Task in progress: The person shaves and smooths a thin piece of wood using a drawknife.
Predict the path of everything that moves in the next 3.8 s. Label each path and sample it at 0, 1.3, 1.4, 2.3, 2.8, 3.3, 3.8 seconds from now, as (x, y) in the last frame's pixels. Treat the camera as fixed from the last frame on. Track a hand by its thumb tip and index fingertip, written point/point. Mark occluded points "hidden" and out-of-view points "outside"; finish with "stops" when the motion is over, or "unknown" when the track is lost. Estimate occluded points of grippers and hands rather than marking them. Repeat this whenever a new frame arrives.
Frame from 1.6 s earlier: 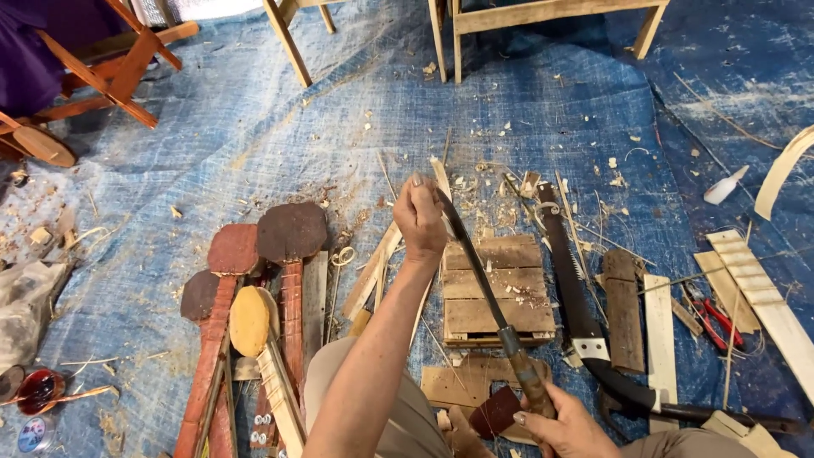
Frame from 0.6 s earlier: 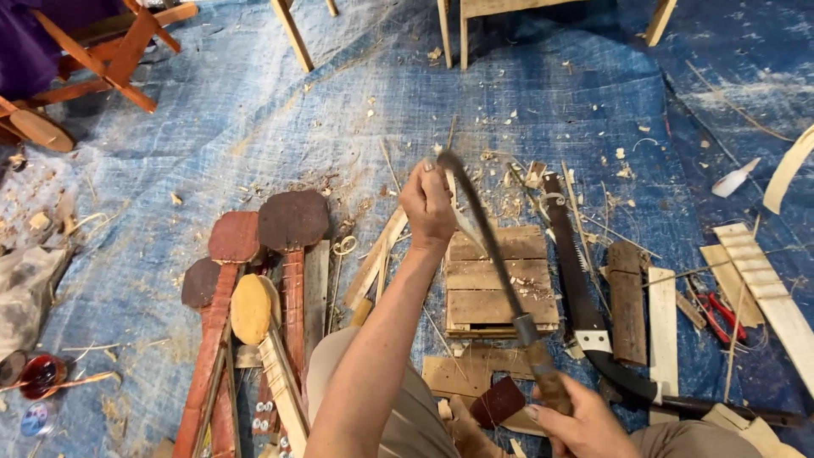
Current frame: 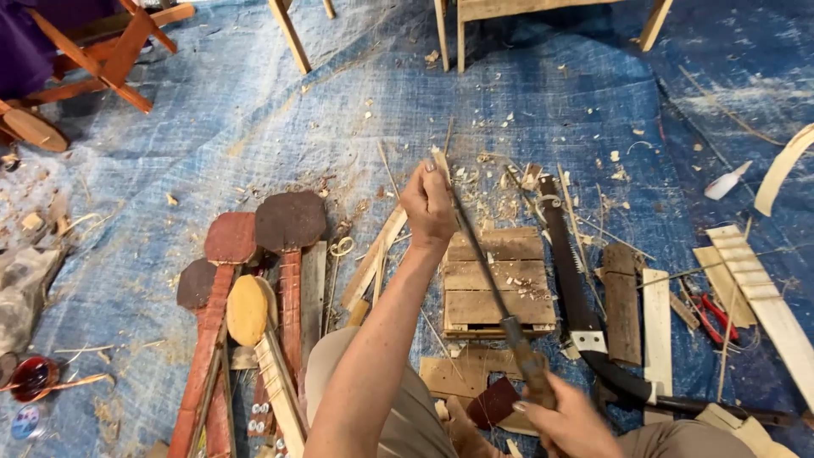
curved knife with wooden handle: (509, 323) (519, 324) (505, 325) (553, 316) (572, 317) (572, 315) (526, 312)
thin pale wood strip: (455, 224) (456, 232) (453, 228) (456, 234) (452, 236) (455, 242) (463, 223)
right hand: (520, 408)/(523, 397) (532, 409)/(532, 399) (515, 407)/(523, 406) (555, 396)/(557, 394) (571, 377)/(576, 381) (573, 380)/(578, 384) (536, 401)/(538, 391)

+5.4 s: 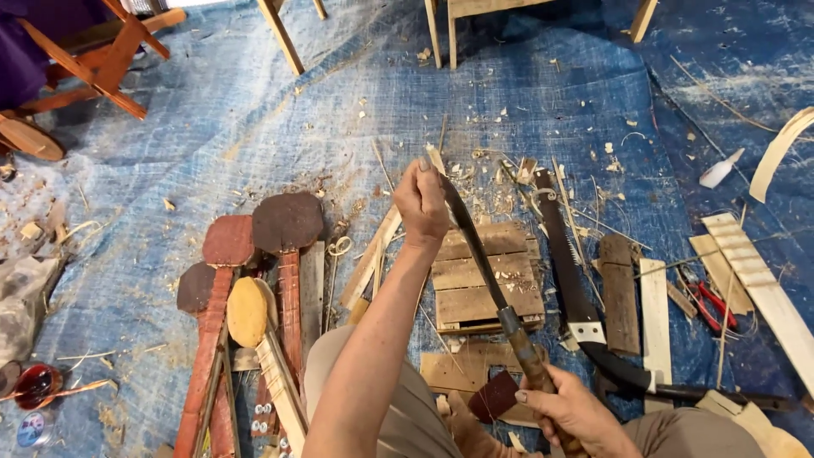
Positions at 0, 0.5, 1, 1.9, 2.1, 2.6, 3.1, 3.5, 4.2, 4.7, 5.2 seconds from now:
right hand: (519, 395)/(523, 392) (523, 397)/(528, 396) (524, 400)/(527, 398) (527, 401)/(528, 400) (535, 410)/(533, 401) (524, 400)/(529, 400) (528, 401)/(530, 401) (528, 404)/(530, 399) (534, 411)/(532, 400) (524, 399)/(526, 398) (523, 405)/(525, 402)

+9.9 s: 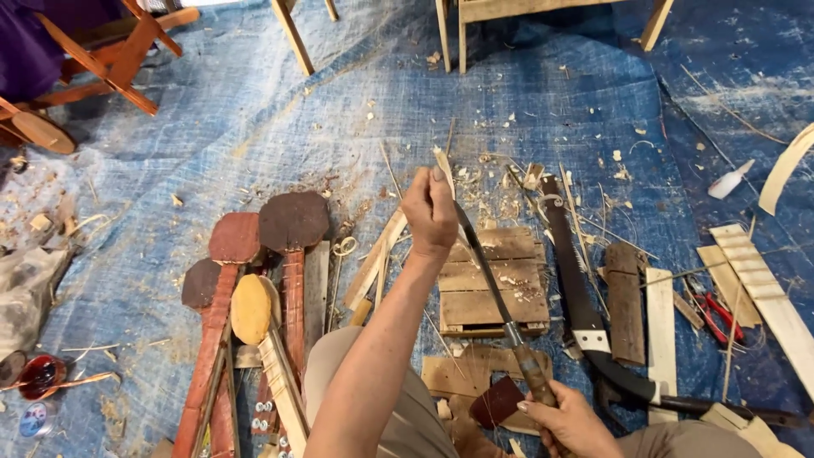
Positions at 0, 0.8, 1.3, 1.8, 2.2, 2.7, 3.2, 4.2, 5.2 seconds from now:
right hand: (524, 403)/(530, 407) (532, 418)/(534, 415) (534, 421)/(533, 410) (534, 421)/(531, 411) (523, 409)/(524, 404) (520, 407)/(527, 406) (524, 405)/(531, 407) (523, 404)/(526, 406) (518, 402)/(526, 402)

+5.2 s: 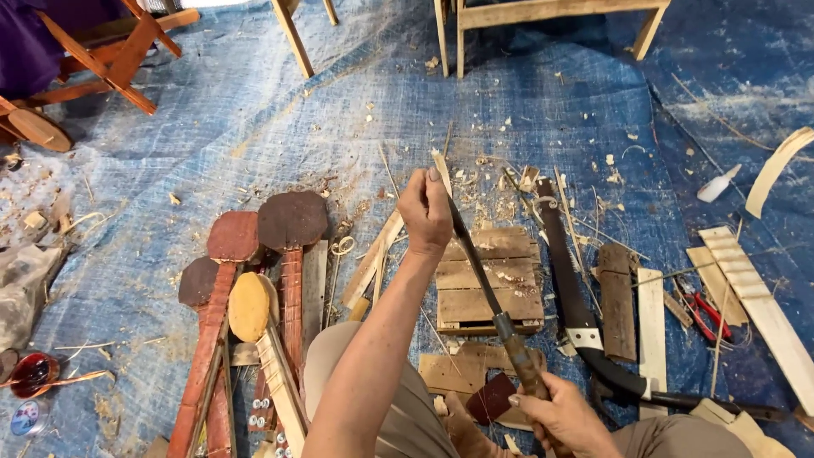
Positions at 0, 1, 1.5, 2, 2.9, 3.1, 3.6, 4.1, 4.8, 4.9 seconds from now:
curved knife with wooden handle: (501, 321) (500, 324) (501, 326) (572, 304) (614, 322) (614, 322) (614, 322) (614, 322) (578, 313) (544, 317)
thin pale wood strip: (454, 234) (455, 233) (455, 238) (454, 245) (463, 242) (469, 260) (450, 261) (447, 246) (442, 220) (443, 218)
left hand: (434, 173)/(438, 197) (435, 176)/(439, 199) (434, 179)/(440, 201) (442, 174)/(445, 195) (405, 160)/(414, 186) (341, 165)/(373, 190) (357, 170)/(397, 202) (366, 166)/(386, 191) (401, 164)/(408, 178) (403, 163)/(410, 180)
right hand: (515, 400)/(523, 400) (515, 403)/(522, 404) (512, 399)/(522, 403) (577, 368)/(595, 366) (548, 345)/(561, 333) (557, 325)/(560, 305) (471, 312)/(485, 281) (583, 364)/(607, 339) (573, 377)/(569, 372) (547, 382)/(539, 380)

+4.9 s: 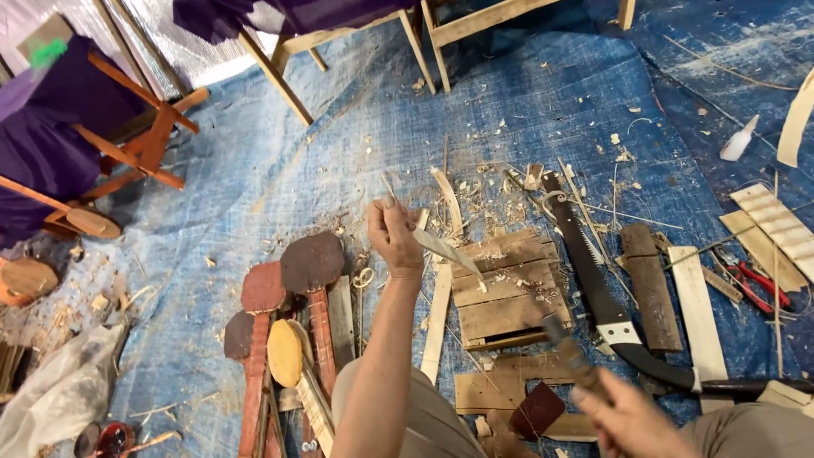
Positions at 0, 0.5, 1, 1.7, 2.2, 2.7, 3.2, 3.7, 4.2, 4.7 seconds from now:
curved knife with wooden handle: (555, 328) (514, 329) (521, 314) (496, 318) (499, 326) stops
left hand: (388, 201)/(398, 215) (384, 211)/(396, 226) (386, 219)/(394, 234) (399, 221)/(408, 227) (405, 219)/(411, 232) (404, 223)/(411, 234) (405, 219)/(412, 231) (407, 217)/(413, 232) (399, 217)/(408, 226) (396, 215)/(407, 227)
right hand: (580, 392)/(574, 390) (538, 397)/(541, 397) (542, 375)/(537, 357) (518, 376)/(519, 359) (519, 383)/(524, 376) stops

